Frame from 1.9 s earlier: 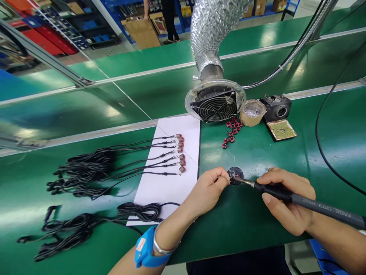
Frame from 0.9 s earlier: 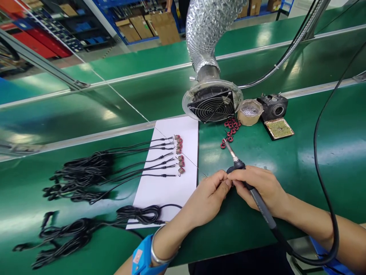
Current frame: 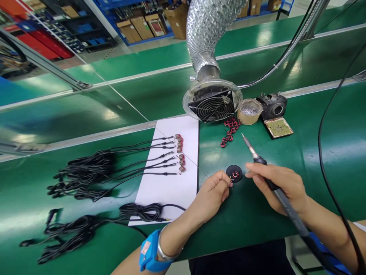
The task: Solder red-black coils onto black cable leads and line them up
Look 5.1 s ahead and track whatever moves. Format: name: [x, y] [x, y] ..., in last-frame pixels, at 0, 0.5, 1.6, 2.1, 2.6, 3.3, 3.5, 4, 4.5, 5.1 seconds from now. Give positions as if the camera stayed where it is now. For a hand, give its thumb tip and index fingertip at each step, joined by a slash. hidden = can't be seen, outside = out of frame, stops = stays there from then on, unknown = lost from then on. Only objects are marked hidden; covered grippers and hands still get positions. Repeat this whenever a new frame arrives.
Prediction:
soldering iron: [277, 192] [293, 196] [291, 206] [293, 206] [289, 208] [293, 208] [294, 205] [254, 178] [253, 191] [256, 191]
right hand: [256, 178]/[244, 170] [268, 193]/[258, 188] [269, 200]/[256, 196] [270, 200]/[258, 196] [268, 201]/[254, 197] [270, 201]/[257, 196] [268, 195]/[257, 188] [240, 174]/[232, 171] [239, 179]/[228, 182] [240, 182]/[230, 181]

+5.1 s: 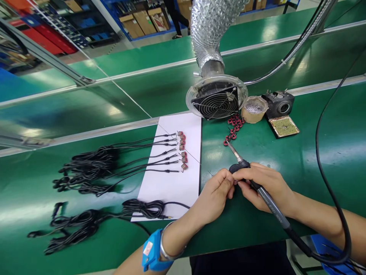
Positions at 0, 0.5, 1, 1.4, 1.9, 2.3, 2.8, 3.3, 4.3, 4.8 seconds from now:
soldering iron: [261, 192] [262, 196] [302, 191] [303, 189] [301, 195] [304, 197] [306, 195] [282, 143] [266, 170] [265, 173]
red-black coil: hidden hidden [239, 174] [239, 174] [239, 174] [239, 174] [239, 174] [238, 175] [253, 180] [254, 180]
thin solder wire: [172, 136] [173, 137] [173, 136] [174, 136] [174, 136] [174, 136] [173, 137] [166, 128] stops
left hand: [234, 174]/[231, 187] [241, 179]/[235, 187] [238, 174]/[235, 180] [238, 173]/[236, 179] [238, 173]/[236, 180] [239, 173]/[236, 180] [239, 172]/[236, 179] [239, 183]/[233, 186] [237, 182]/[239, 188] [238, 182]/[239, 193]
right hand: [243, 182]/[234, 180] [244, 181]/[235, 183] [274, 183]/[264, 166] [277, 183]/[269, 178] [276, 190]/[265, 183] [279, 192]/[268, 185] [280, 189]/[268, 181] [269, 130]/[265, 118] [250, 184]/[247, 165] [249, 181]/[242, 169]

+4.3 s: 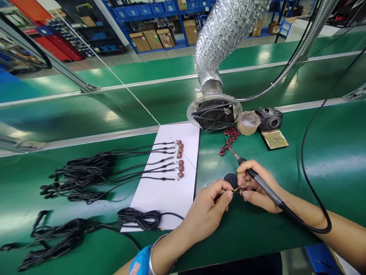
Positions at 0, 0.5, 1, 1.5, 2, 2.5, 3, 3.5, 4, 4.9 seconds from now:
soldering iron: [257, 180] [256, 183] [257, 187] [257, 188] [258, 187] [261, 188] [264, 190] [265, 194] [266, 192] [188, 196]
bundled black cable: [140, 219] [140, 218] [140, 218] [140, 218] [141, 217] [140, 218] [139, 218] [138, 218] [127, 227] [29, 207]
thin solder wire: [169, 136] [169, 136] [169, 136] [169, 136] [169, 136] [169, 136] [169, 136] [169, 136] [169, 136] [29, 140]
left hand: [231, 191]/[233, 197] [231, 191]/[232, 202] [232, 192]/[236, 198] [234, 193]/[237, 201] [234, 194]/[235, 202] [236, 196]/[236, 203] [238, 196]/[237, 204] [237, 198]/[235, 204] [227, 200]/[233, 205] [20, 210]/[32, 195]
right hand: [243, 193]/[240, 174] [242, 190]/[236, 178] [245, 193]/[235, 180] [243, 194]/[234, 179] [245, 197]/[234, 181] [242, 193]/[235, 178] [243, 198]/[238, 185] [247, 194]/[238, 188] [252, 192]/[245, 191] [181, 185]/[170, 188]

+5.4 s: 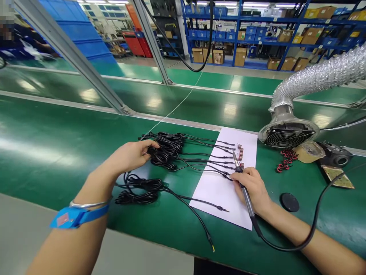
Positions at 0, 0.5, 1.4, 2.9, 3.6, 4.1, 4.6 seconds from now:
soldering iron: [245, 191] [292, 200] [324, 211] [318, 210] [322, 217] [318, 212] [321, 213]
bundled black cable: [162, 158] [171, 161] stops
red-black coil: hidden hidden [299, 196] [295, 198] [293, 201] [296, 200] [296, 198]
thin solder wire: [169, 115] [184, 116] [278, 139] stops
left hand: [149, 154]/[158, 149] [174, 158]/[173, 157] [282, 194]/[279, 189] [294, 200]/[284, 211] [294, 205]/[285, 215] [297, 204]/[281, 203] [293, 198]/[282, 198]
right hand: [237, 181]/[231, 179] [271, 186]/[268, 181] [310, 201]/[306, 195] [302, 204]/[300, 197] [302, 206]/[303, 201] [301, 205]/[300, 198] [303, 204]/[302, 197]

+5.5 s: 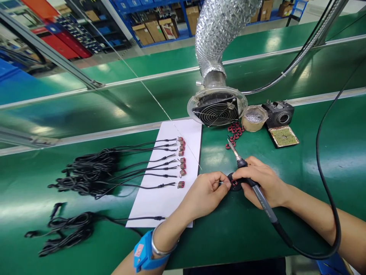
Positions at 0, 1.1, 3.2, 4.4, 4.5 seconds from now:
soldering iron: [256, 189] [253, 187] [265, 188] [253, 187] [253, 188]
bundled black cable: [72, 222] [72, 222] hidden [120, 216] [121, 214]
right hand: [245, 182]/[235, 182] [245, 183]/[231, 176] [244, 181]/[239, 174] [234, 184]/[232, 174] [234, 184]/[232, 174]

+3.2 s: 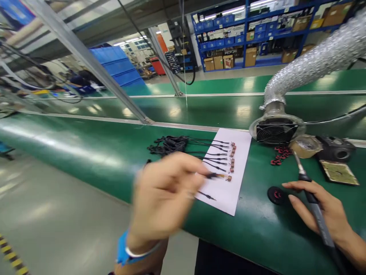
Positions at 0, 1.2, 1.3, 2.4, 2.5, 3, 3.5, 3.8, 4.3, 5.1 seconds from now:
soldering iron: [314, 205] [302, 199] [302, 200] [309, 203] [309, 205] [301, 210] [300, 214] [308, 209] [304, 208] [303, 209]
bundled black cable: [163, 191] [202, 179] stops
left hand: [204, 171]/[200, 173] [277, 192]/[270, 196] [276, 192]/[270, 195] [268, 190]/[277, 193] [273, 193]/[277, 200] [271, 193]/[271, 204] [272, 189]/[269, 200] [276, 187]/[267, 197] [276, 194]/[267, 201] [275, 198]/[267, 205]
right hand: [289, 195]/[288, 185] [281, 193]/[284, 182] [281, 193]/[283, 182] [284, 195]/[286, 185] [282, 193]/[286, 187] [276, 193]/[281, 193] [276, 194]/[276, 192] [281, 197]/[283, 187] [279, 197]/[280, 190] [279, 196]/[278, 191]

